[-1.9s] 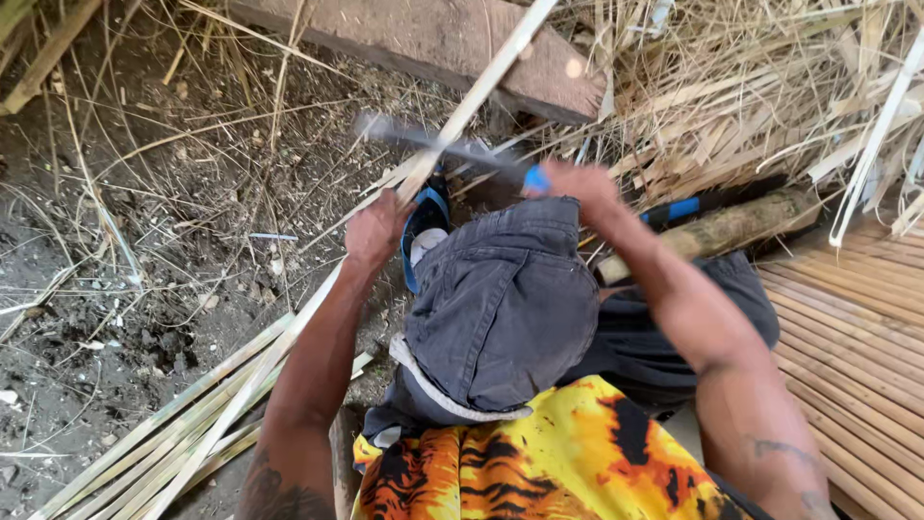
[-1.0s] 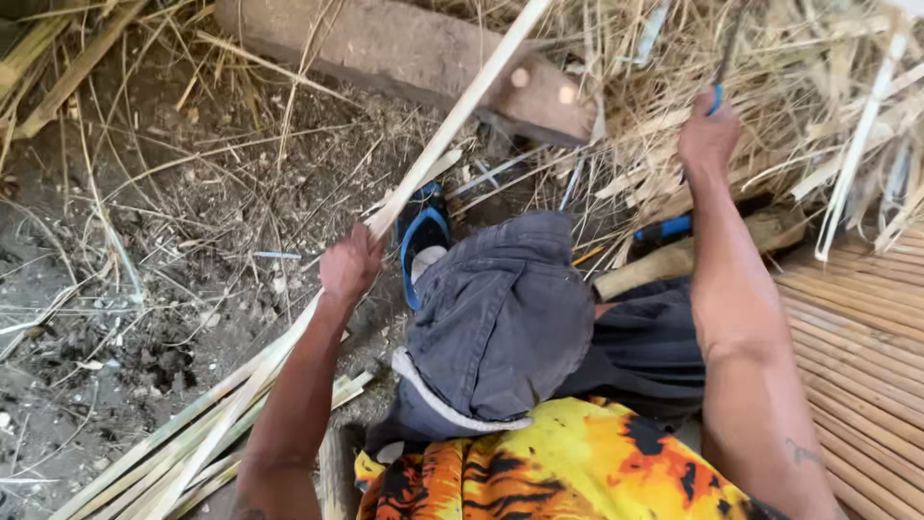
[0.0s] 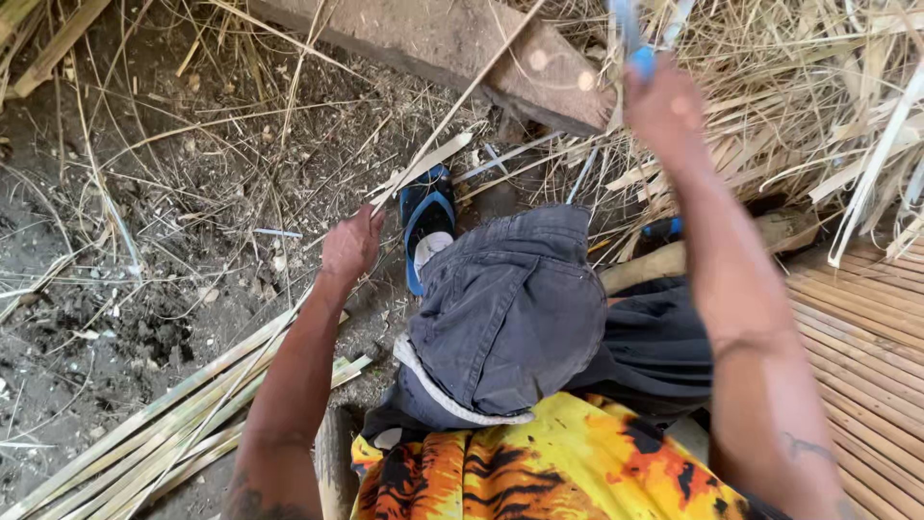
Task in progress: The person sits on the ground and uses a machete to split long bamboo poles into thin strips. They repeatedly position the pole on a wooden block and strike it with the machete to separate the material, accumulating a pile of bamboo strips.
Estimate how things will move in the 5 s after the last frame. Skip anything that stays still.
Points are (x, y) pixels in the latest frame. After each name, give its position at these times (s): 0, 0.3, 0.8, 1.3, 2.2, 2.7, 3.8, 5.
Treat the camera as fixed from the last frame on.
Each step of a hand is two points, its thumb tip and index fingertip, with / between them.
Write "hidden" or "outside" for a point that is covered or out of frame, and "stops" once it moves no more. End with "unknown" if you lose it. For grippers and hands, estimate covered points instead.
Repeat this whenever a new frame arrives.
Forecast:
machete with blue handle: (630, 29) (469, 118) (614, 26) outside (377, 29) outside (413, 36) (595, 82)
long pale bamboo strip: (354, 238) (345, 242) (340, 241) (205, 360) hidden hidden hidden hidden
left hand: (382, 211)/(371, 218) (381, 199)/(374, 211) (410, 168)/(395, 133) (288, 304)/(264, 309) (288, 207)/(289, 204) (116, 14)/outside outside (413, 180)/(418, 178)
right hand: (627, 77)/(643, 88) (543, 167)/(569, 146) (617, 89)/(647, 79) (587, 123)/(599, 113) (416, 106)/(431, 100) (404, 113)/(412, 103) (446, 142)/(455, 131) (592, 170)/(609, 162)

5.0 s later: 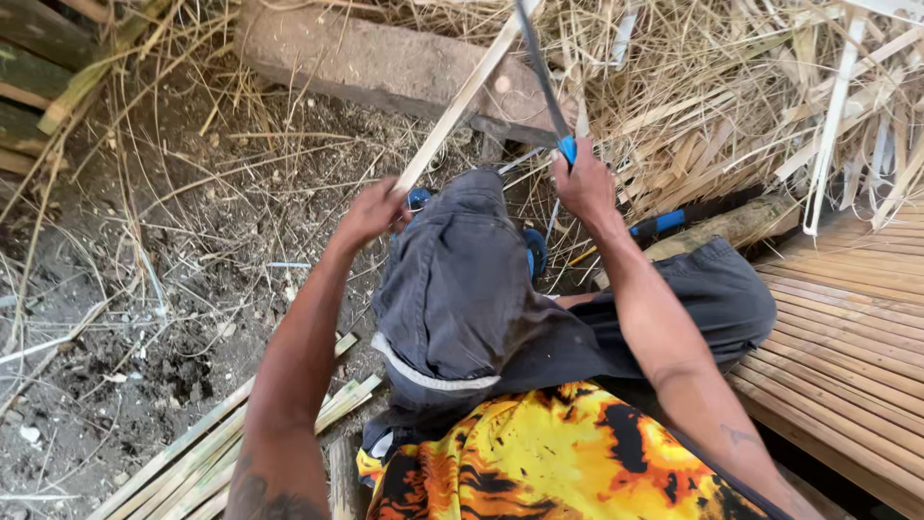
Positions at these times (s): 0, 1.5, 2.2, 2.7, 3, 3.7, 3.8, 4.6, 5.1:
machete with blue handle: (543, 79) (444, 98) (507, 64) (494, 72) (489, 52) (518, 66) (493, 87) (456, 91) (458, 104)
long pale bamboo strip: (393, 199) (392, 172) (361, 230) (360, 246) (355, 252) (340, 252) (351, 237) (348, 250) (341, 262)
left hand: (399, 191)/(404, 191) (411, 181)/(387, 179) (379, 231)/(356, 236) (369, 255)/(355, 261) (360, 256)/(342, 261) (400, 204)/(380, 188) (428, 169)/(405, 150) (363, 251)/(350, 248) (344, 273)/(329, 272)
right hand: (556, 155)/(572, 147) (495, 152)/(520, 148) (541, 120)/(559, 119) (528, 117)/(555, 116) (540, 107)/(566, 106) (538, 110)/(555, 115) (523, 132)/(542, 134) (526, 117)/(546, 121) (508, 156)/(531, 156)

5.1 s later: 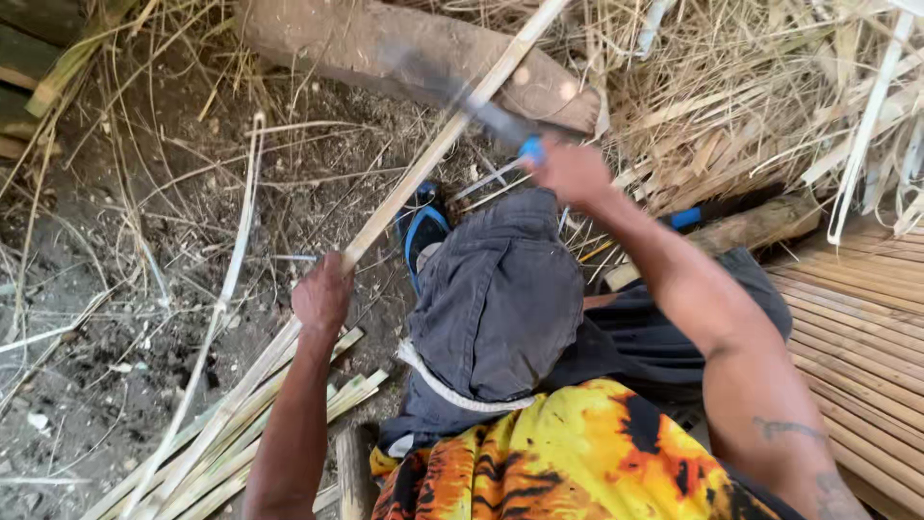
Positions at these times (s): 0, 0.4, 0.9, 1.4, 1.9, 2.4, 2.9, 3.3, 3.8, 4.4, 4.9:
machete with blue handle: (474, 104) (510, 83) (618, 38) (415, 179) (516, 57) (523, 65) (429, 136) (416, 157) (585, 14) (567, 62) (557, 53)
long pale bamboo strip: (346, 260) (359, 264) (351, 263) (364, 246) (350, 264) (357, 270) (379, 249) (371, 264) (365, 289) (352, 288) (351, 290)
thin curved bamboo shaving: (224, 300) (224, 300) (224, 300) (224, 300) (224, 300) (224, 300) (224, 300) (224, 300) (224, 300) (224, 300) (182, 254)
left hand: (349, 271)/(334, 270) (380, 271)/(352, 245) (350, 273)/(332, 265) (406, 197)/(391, 202) (364, 273)/(346, 275) (354, 294)/(326, 285) (423, 196)/(407, 192) (362, 257)/(352, 260) (360, 302)/(344, 302) (477, 154)/(464, 110) (253, 192)/(253, 184)
right hand: (524, 163)/(547, 161) (557, 144)/(585, 135) (642, 107)/(672, 110) (538, 141)/(555, 144) (567, 112)/(581, 124) (568, 108)/(590, 107) (494, 172)/(517, 157) (540, 114)/(570, 109) (606, 70)/(640, 81) (569, 143)/(580, 158) (547, 149)/(541, 162)

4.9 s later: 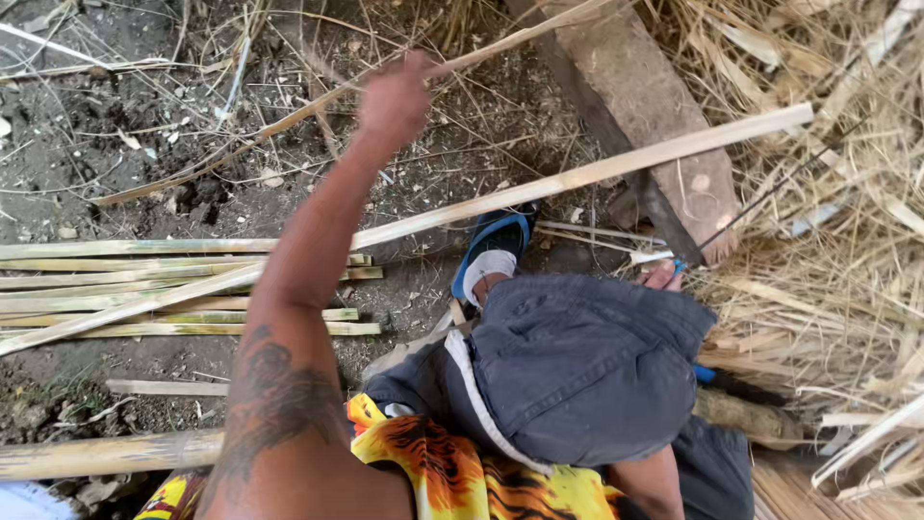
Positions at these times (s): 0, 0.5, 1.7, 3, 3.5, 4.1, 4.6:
machete with blue handle: (751, 205) (708, 174) (685, 191) (698, 231) (682, 243) (744, 285) (585, 207)
long pale bamboo strip: (404, 227) (404, 227) (404, 227) (404, 227) (458, 198) (462, 210) (494, 226)
thin curved bamboo shaving: (339, 94) (364, 42) (461, 71) hidden hidden hidden hidden
left hand: (411, 88)/(416, 81) (348, 71)/(344, 64) (435, 135)/(428, 90) (897, 225)/(901, 195) (434, 217)/(417, 207) (475, 219)/(463, 215) (553, 217)/(544, 211)
right hand: (673, 266)/(653, 269) (649, 231)/(632, 241) (638, 231)/(617, 242) (625, 291)/(614, 301) (629, 292)/(631, 290) (700, 332)/(697, 330) (618, 277)/(633, 289)

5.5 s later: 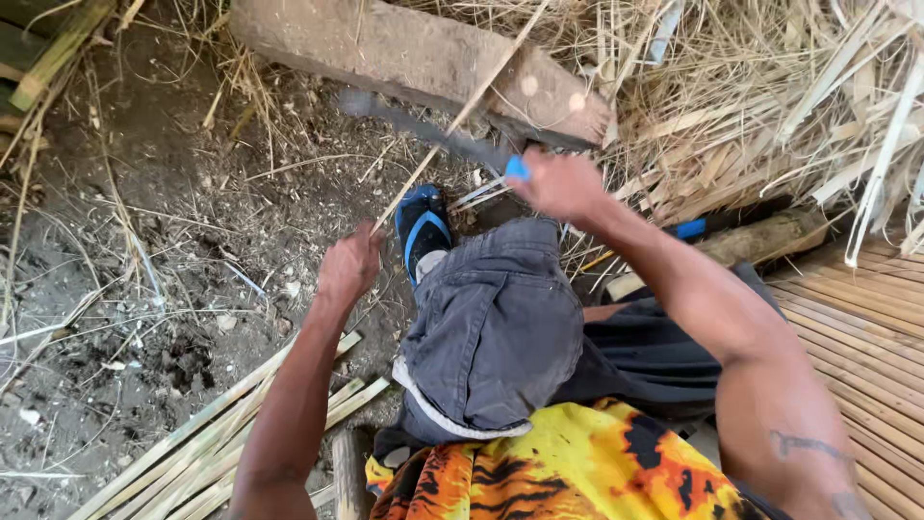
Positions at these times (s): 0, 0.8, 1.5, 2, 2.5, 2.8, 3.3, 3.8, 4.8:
machete with blue handle: (440, 137) (566, 48) (514, 72) (525, 72) (572, 49) (657, 41) (442, 133) (567, 56) (428, 128)
long pale bamboo strip: (361, 246) (346, 246) (361, 243) (333, 268) (322, 283) (315, 289) (360, 243) (339, 258) (369, 242)
left hand: (374, 232)/(367, 233) (370, 231)/(366, 244) (378, 232)/(385, 242) (337, 271)/(338, 283) (328, 287)/(319, 288) (314, 299)/(303, 300) (401, 197)/(394, 192) (352, 251)/(347, 235) (405, 197)/(404, 203)
right hand: (515, 178)/(541, 173) (591, 114)/(614, 117) (549, 132)/(576, 126) (562, 135)/(578, 135) (593, 111)/(614, 116) (649, 79)/(663, 92) (508, 182)/(532, 181) (578, 110)/(598, 114) (501, 188)/(520, 174)

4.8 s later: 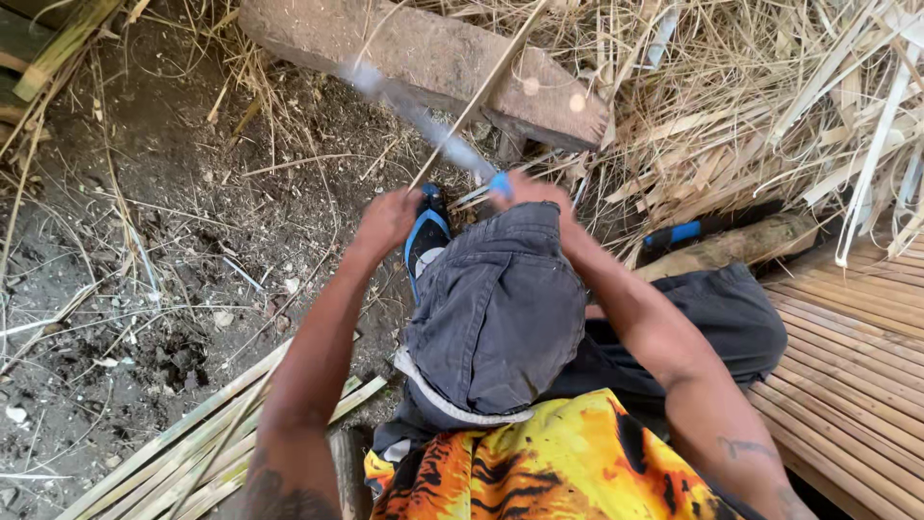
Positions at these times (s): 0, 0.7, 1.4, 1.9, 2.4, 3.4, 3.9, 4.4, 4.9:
machete with blue handle: (433, 133) (545, 61) (487, 87) (694, 37) (540, 69) (548, 73) (516, 43) (473, 94) (596, 109)
long pale bamboo strip: (368, 246) (345, 252) (354, 255) (333, 259) (320, 283) (303, 287) (237, 302) (203, 185) (371, 188)
left hand: (407, 200)/(405, 207) (365, 232)/(354, 227) (408, 205)/(402, 201) (351, 252)/(343, 253) (339, 276)/(326, 276) (320, 250)/(337, 243) (292, 250)/(265, 217) (2, 111)/(62, 20) (390, 165)/(380, 139)
right hand: (502, 192)/(520, 180) (563, 109)/(585, 111) (517, 163)/(543, 158) (667, 67)/(667, 90) (555, 148)/(577, 143) (551, 165)/(569, 168) (542, 131)/(561, 108) (526, 189)/(540, 171) (571, 188)/(582, 189)

